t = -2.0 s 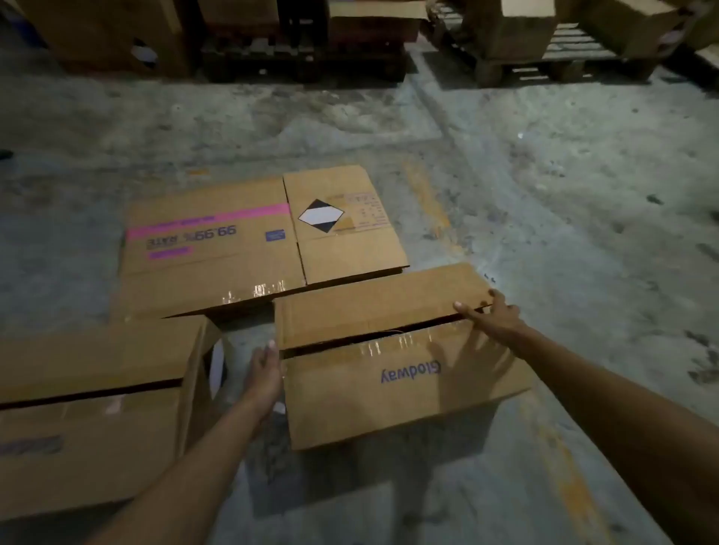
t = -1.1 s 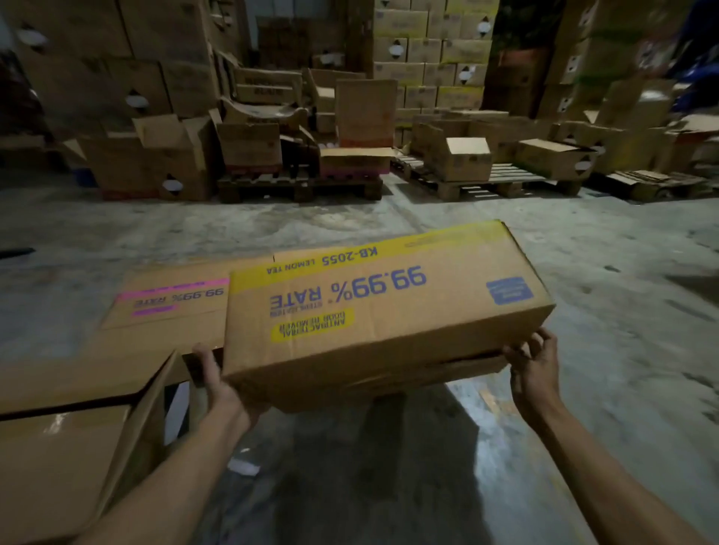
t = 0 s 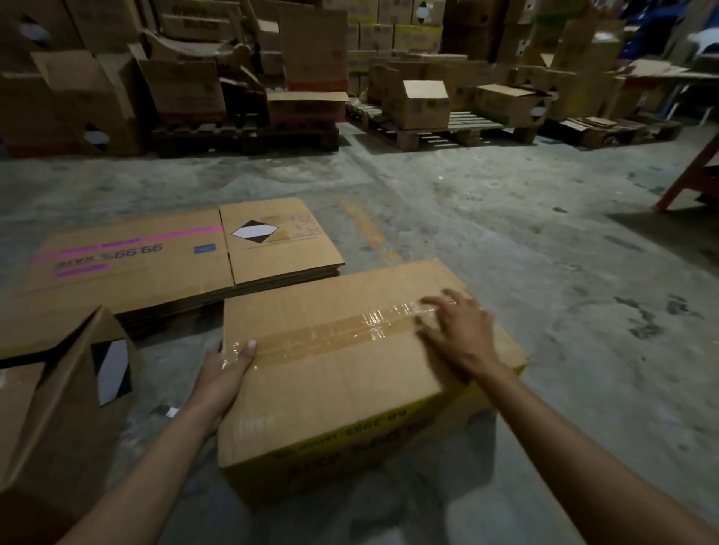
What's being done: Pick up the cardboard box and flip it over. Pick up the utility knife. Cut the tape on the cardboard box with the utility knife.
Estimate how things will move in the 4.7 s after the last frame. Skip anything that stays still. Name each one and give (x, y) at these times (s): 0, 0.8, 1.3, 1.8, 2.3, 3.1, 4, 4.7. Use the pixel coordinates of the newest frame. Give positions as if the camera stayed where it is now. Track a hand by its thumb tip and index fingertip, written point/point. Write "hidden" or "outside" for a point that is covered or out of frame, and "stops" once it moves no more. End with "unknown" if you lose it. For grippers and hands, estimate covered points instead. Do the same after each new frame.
cardboard box with yellow stripe: (365, 371) (380, 349) (360, 347) (360, 347) (360, 347) (392, 350) (453, 346) (461, 332)
white utility knife: (171, 412) (171, 412) (171, 412) (175, 415) (128, 355) (325, 304) (472, 304) (480, 398)
left hand: (257, 337)/(244, 336) (224, 333)/(218, 321) (35, 332)/(30, 317) (49, 367)/(46, 344) (52, 365)/(50, 344) (256, 318)/(255, 321) (391, 351)/(352, 350) (423, 346)/(395, 316)
right hand: (413, 326)/(421, 300) (255, 386)/(267, 353) (221, 381)/(214, 356) (185, 433)/(190, 412) (128, 373)/(131, 364) (330, 321)/(325, 322) (471, 323)/(460, 329) (488, 402)/(482, 390)

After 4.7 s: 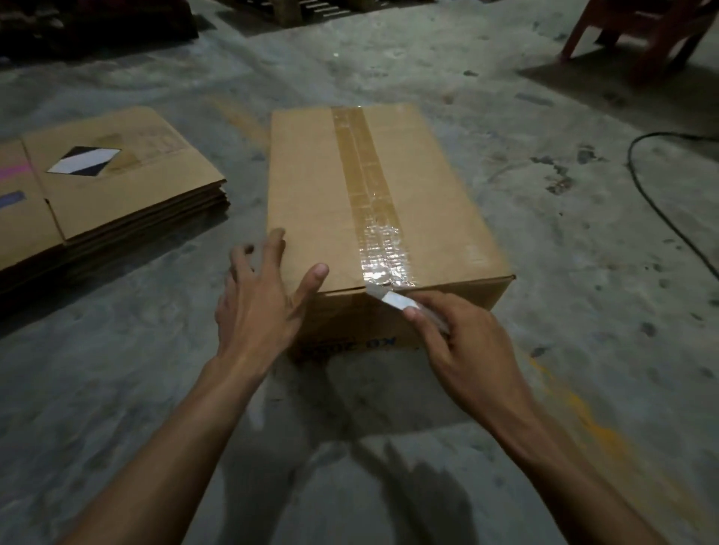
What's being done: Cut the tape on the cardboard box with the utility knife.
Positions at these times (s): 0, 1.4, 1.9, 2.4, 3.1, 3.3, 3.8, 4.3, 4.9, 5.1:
white utility knife: (402, 303) (425, 312) (421, 301) (429, 299) (440, 309) (437, 307) (437, 306) (487, 313) (499, 304) (498, 303)
left hand: (320, 259)/(283, 229) (387, 287)/(336, 229) (388, 290)/(352, 233) (401, 283)/(371, 252) (392, 279)/(373, 270) (392, 273)/(370, 270) (388, 274)/(370, 271) (392, 269)/(368, 273) (401, 278)/(399, 251) (401, 279)/(399, 251)
right hand: (410, 306)/(403, 293) (429, 308)/(417, 306) (429, 303)/(410, 306) (437, 301)/(419, 305) (446, 307)/(435, 312) (441, 307)/(432, 320) (440, 304)/(444, 331) (476, 310)/(490, 351) (500, 308)/(471, 325) (500, 306)/(474, 326)

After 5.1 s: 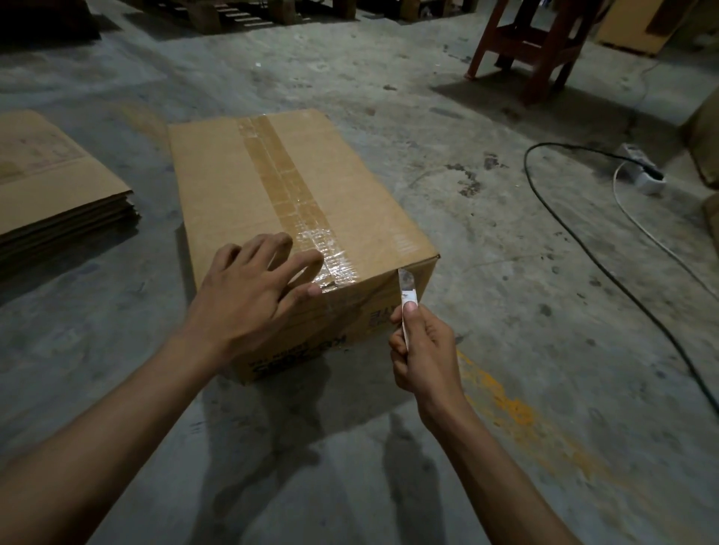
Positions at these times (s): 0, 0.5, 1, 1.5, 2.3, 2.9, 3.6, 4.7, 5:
cardboard box with yellow stripe: (295, 234) (296, 234) (297, 236) (297, 236) (280, 231) (280, 233) (318, 261) (335, 270) (333, 275)
white utility knife: (408, 298) (386, 304) (370, 311) (373, 305) (365, 290) (328, 309) (313, 194) (339, 202) (318, 221)
left hand: (315, 282)/(315, 255) (309, 271)/(315, 255) (312, 274)/(315, 255) (291, 249)/(304, 240) (243, 238)/(245, 213) (282, 249)/(276, 227) (261, 271)/(276, 250) (226, 268)/(181, 244) (199, 234)/(184, 214)
right hand: (410, 300)/(388, 321) (384, 307)/(366, 329) (368, 314)/(352, 336) (370, 305)/(364, 340) (357, 292)/(357, 301) (325, 310)/(324, 333) (315, 201)/(309, 231) (339, 210)/(331, 229) (320, 228)/(309, 256)

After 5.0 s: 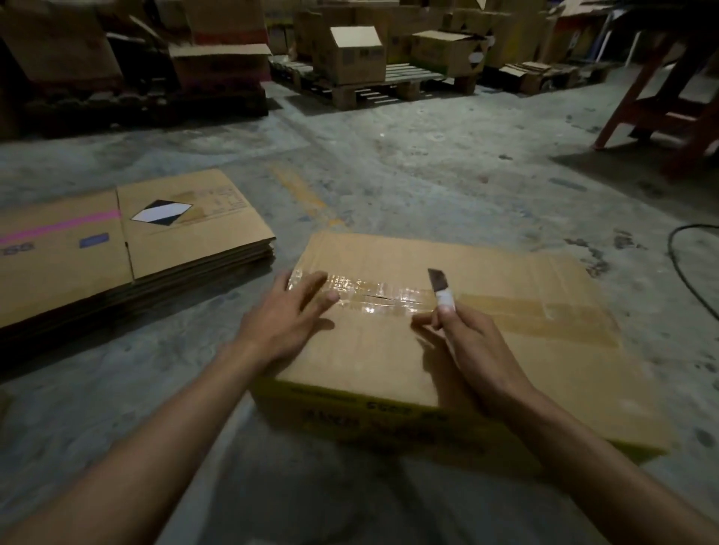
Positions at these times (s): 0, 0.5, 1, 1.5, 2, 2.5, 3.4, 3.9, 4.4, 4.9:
cardboard box with yellow stripe: (449, 348) (438, 360) (418, 335) (402, 330) (382, 293) (381, 295) (378, 301) stops
white utility knife: (444, 296) (443, 308) (406, 279) (433, 296) (415, 290) (383, 375) (395, 375) (395, 373) (405, 375) (418, 379)
left hand: (337, 291)/(322, 268) (321, 324)/(294, 305) (309, 240)/(290, 224) (335, 284)/(305, 274) (332, 293)/(332, 282) (330, 291)/(328, 289) (350, 328)/(333, 298) (360, 346)/(348, 301) (361, 349)/(347, 300) (358, 342)/(345, 301)
right hand: (444, 302)/(430, 327) (447, 318)/(425, 328) (395, 273)/(380, 281) (433, 298)/(413, 314) (414, 303)/(395, 320) (384, 380)/(393, 401) (403, 377)/(392, 396) (395, 369)/(401, 383) (407, 374)/(412, 386) (426, 381)/(434, 416)

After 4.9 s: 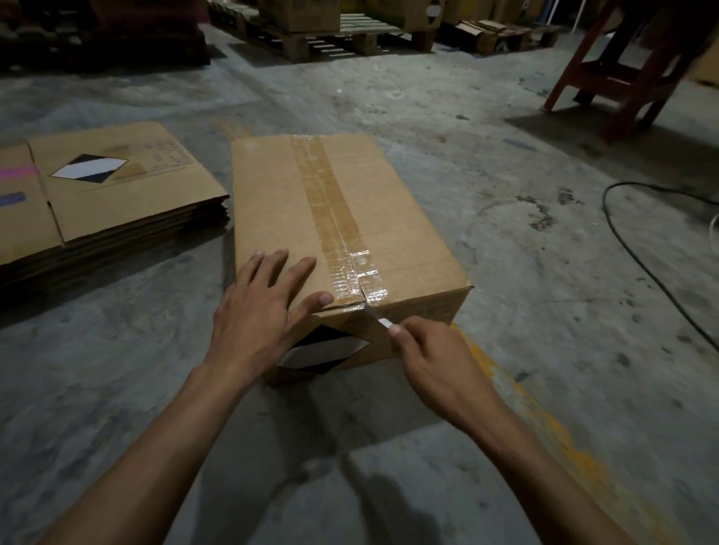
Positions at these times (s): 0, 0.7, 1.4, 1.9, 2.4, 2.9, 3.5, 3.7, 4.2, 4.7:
white utility knife: (384, 321) (420, 332) (408, 322) (402, 326) (400, 323) (394, 315) (397, 314) (401, 311) (395, 311) (389, 312)
left hand: (323, 288)/(309, 251) (344, 319)/(310, 254) (327, 297)/(309, 254) (323, 292)/(309, 255) (322, 287)/(308, 258) (316, 285)/(307, 261) (314, 282)/(307, 260) (316, 282)/(307, 261) (308, 276)/(306, 258) (299, 269)/(302, 247)
right hand: (392, 322)/(400, 354) (431, 331)/(403, 356) (416, 321)/(395, 344) (408, 327)/(389, 332) (401, 325)/(383, 336) (394, 322)/(375, 329) (397, 316)/(392, 323) (404, 310)/(390, 339) (393, 314)/(377, 339) (384, 315)/(372, 315)

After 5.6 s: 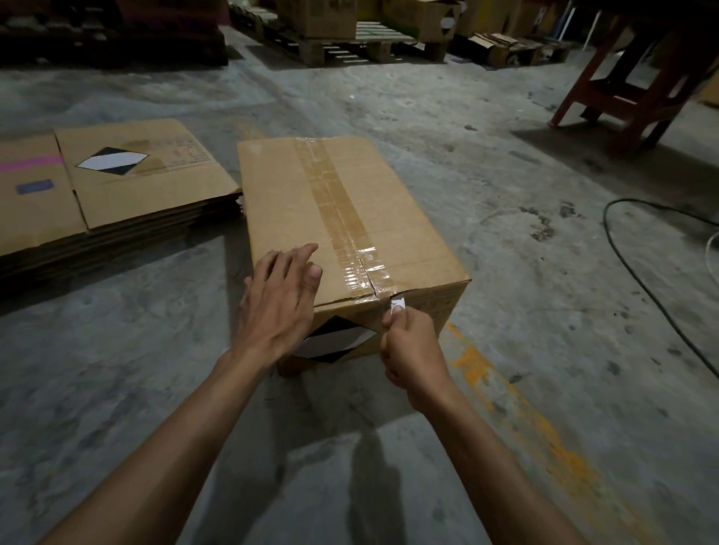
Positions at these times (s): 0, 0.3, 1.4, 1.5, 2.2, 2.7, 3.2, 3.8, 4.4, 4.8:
cardboard box with yellow stripe: (345, 247) (348, 249) (343, 249) (342, 250) (338, 251) (341, 250) (341, 251) (369, 282) (397, 320) (399, 309)
white utility knife: (398, 306) (400, 307) (390, 311) (391, 311) (437, 305) (404, 306) (389, 306) (357, 229) (328, 217) (293, 197)
left hand: (312, 262)/(313, 241) (318, 265)/(317, 249) (347, 284)/(326, 262) (346, 282)/(325, 261) (346, 285)/(324, 260) (336, 277)/(322, 257) (327, 269)/(317, 257) (329, 260)/(330, 245) (314, 247)/(308, 236) (274, 221)/(268, 199)
right hand: (398, 307)/(382, 323) (395, 314)/(393, 320) (391, 313)/(401, 321) (392, 313)/(403, 323) (424, 293)/(436, 310) (393, 303)/(405, 311) (381, 307)/(388, 307) (366, 227)/(362, 247) (338, 216)/(340, 231) (304, 200)/(306, 202)

